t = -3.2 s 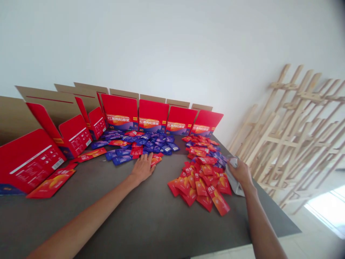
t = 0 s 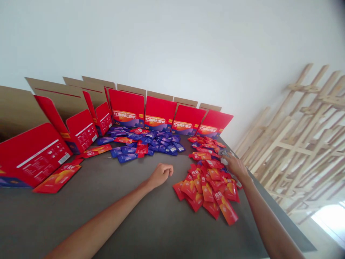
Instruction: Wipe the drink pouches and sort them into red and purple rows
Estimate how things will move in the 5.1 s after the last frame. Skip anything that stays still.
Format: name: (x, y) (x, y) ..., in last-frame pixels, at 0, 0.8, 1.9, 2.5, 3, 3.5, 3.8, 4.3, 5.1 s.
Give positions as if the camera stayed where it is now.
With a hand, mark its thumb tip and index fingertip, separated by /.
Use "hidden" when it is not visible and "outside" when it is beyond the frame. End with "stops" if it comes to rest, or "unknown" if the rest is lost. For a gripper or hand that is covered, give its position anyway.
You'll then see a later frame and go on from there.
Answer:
grey cloth: (227, 163) (237, 158) (179, 153) (172, 160) (176, 179) (177, 178) (198, 167) (248, 141) (229, 155)
red drink pouch: (142, 149) (143, 146) (164, 155) (166, 142) (167, 159) (170, 159) (187, 147) (233, 131) hidden
left hand: (168, 171)/(170, 178) (148, 151)/(151, 151) (168, 138)/(168, 141) (170, 139)/(168, 142) (167, 137)/(166, 143) (171, 140)/(170, 146) (171, 136)/(174, 134) (149, 148)/(147, 141) (147, 156)/(144, 144)
right hand: (225, 163)/(220, 157) (233, 156)/(234, 155) (176, 154)/(177, 146) (171, 156)/(170, 149) (174, 153)/(173, 148) (171, 153)/(173, 153) (194, 145)/(199, 145) (238, 134)/(237, 134) (221, 147)/(219, 145)

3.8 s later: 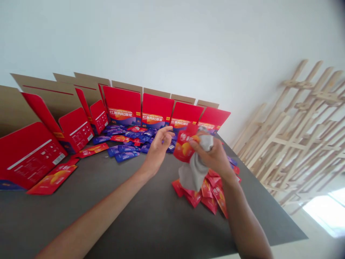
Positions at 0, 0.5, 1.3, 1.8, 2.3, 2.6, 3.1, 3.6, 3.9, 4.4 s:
grey cloth: (196, 164) (245, 137) (226, 151) (248, 127) (244, 137) (243, 138) (209, 140) (175, 140) (175, 148) (180, 142)
red drink pouch: (185, 144) (230, 127) hidden hidden hidden hidden hidden hidden hidden hidden
purple drink pouch: hidden hidden hidden hidden hidden (149, 150) (147, 145) (164, 139) (164, 145) (172, 152)
left hand: (168, 133)/(172, 131) (147, 146)/(145, 139) (145, 154)/(142, 142) (141, 148)/(137, 142) (140, 150)/(145, 147) (147, 152)/(150, 153) (147, 142)/(146, 145) (163, 136)/(163, 139) (167, 137)/(173, 142) (175, 142)/(171, 147)
right hand: (192, 141)/(197, 142) (235, 130)/(234, 130) (218, 144)/(216, 141) (249, 118)/(249, 117) (254, 121)/(251, 122) (253, 121)/(250, 122) (216, 120)/(214, 124) (177, 137)/(179, 130) (171, 147)/(169, 140) (182, 138)/(182, 131)

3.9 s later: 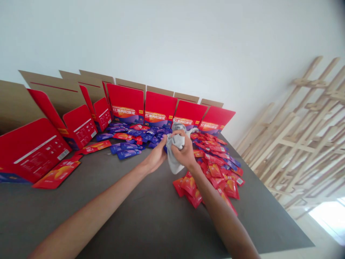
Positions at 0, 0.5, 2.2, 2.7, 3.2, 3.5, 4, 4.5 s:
grey cloth: (177, 147) (182, 142) hidden hidden (238, 189) (167, 197) (166, 196) (174, 187)
purple drink pouch: (166, 144) (173, 151) (180, 167) (184, 170) (184, 170) (184, 170) (184, 170) hidden
purple drink pouch: (128, 154) (128, 154) (128, 154) (128, 154) (129, 153) (133, 158) (160, 189) (166, 191)
left hand: (169, 136)/(176, 142) (177, 141)/(173, 146) (182, 171)/(181, 166) (173, 166)/(175, 166) (130, 156)/(127, 150) (132, 161)/(128, 151) (154, 180)/(159, 169) (162, 187)/(164, 174)
right hand: (173, 146)/(172, 139) (184, 137)/(185, 130) unknown

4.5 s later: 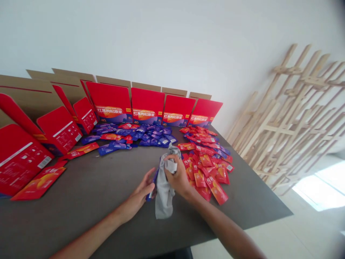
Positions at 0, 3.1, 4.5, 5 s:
grey cloth: (166, 181) (168, 178) (159, 189) (144, 220)
purple drink pouch: (153, 185) hidden (176, 167) (176, 167)
purple drink pouch: (107, 150) hidden (149, 190) (173, 157)
right hand: (167, 169)/(165, 162) (173, 168)/(175, 164) (160, 188)/(152, 184) outside/(136, 252)

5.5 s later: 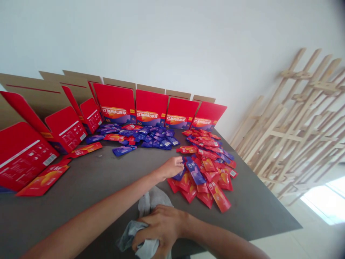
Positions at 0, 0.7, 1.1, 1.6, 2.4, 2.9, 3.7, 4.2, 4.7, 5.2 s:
grey cloth: (147, 224) (152, 214) (158, 191) (156, 198) (153, 198) (163, 195) (149, 221) (151, 215) (151, 213) (152, 213)
purple drink pouch: (124, 150) (127, 151) (148, 172) (151, 173) (155, 174) (153, 180) (195, 166) (195, 170) stops
right hand: outside/(132, 248) (145, 243)/(140, 230) (158, 196)/(156, 189) (154, 203)/(149, 197) (152, 203)/(144, 197) (160, 197)/(156, 188) (143, 257)/(132, 239) (143, 251)/(136, 236) (142, 248)/(137, 233) (145, 245)/(138, 230)

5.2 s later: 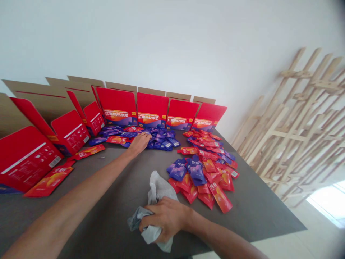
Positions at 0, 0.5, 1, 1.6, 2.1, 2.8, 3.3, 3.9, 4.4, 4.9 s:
grey cloth: (154, 213) (161, 190) (162, 202) (154, 208) (155, 207) (153, 215) (155, 218) (156, 212) (155, 213) (156, 200)
purple drink pouch: (147, 140) (151, 170) (158, 178) (143, 200) (145, 208) (181, 162) (201, 168) stops
purple drink pouch: hidden hidden hidden hidden hidden hidden (167, 145) (167, 145) (150, 155) hidden
left hand: (154, 140)/(153, 140) (150, 158)/(147, 159) (156, 177)/(153, 177) (151, 179)/(152, 178) (153, 178)/(155, 178) (181, 142)/(181, 145) (199, 147)/(197, 145) (166, 156)/(172, 149) (152, 166)/(150, 161) unknown
right hand: (147, 245)/(140, 230) (162, 195)/(156, 188) (155, 208)/(148, 201) (151, 202)/(151, 196) (153, 202)/(150, 194) (144, 223)/(138, 207) (147, 225)/(139, 209) (145, 225)/(140, 209) (146, 226)/(139, 210) (160, 196)/(155, 188)

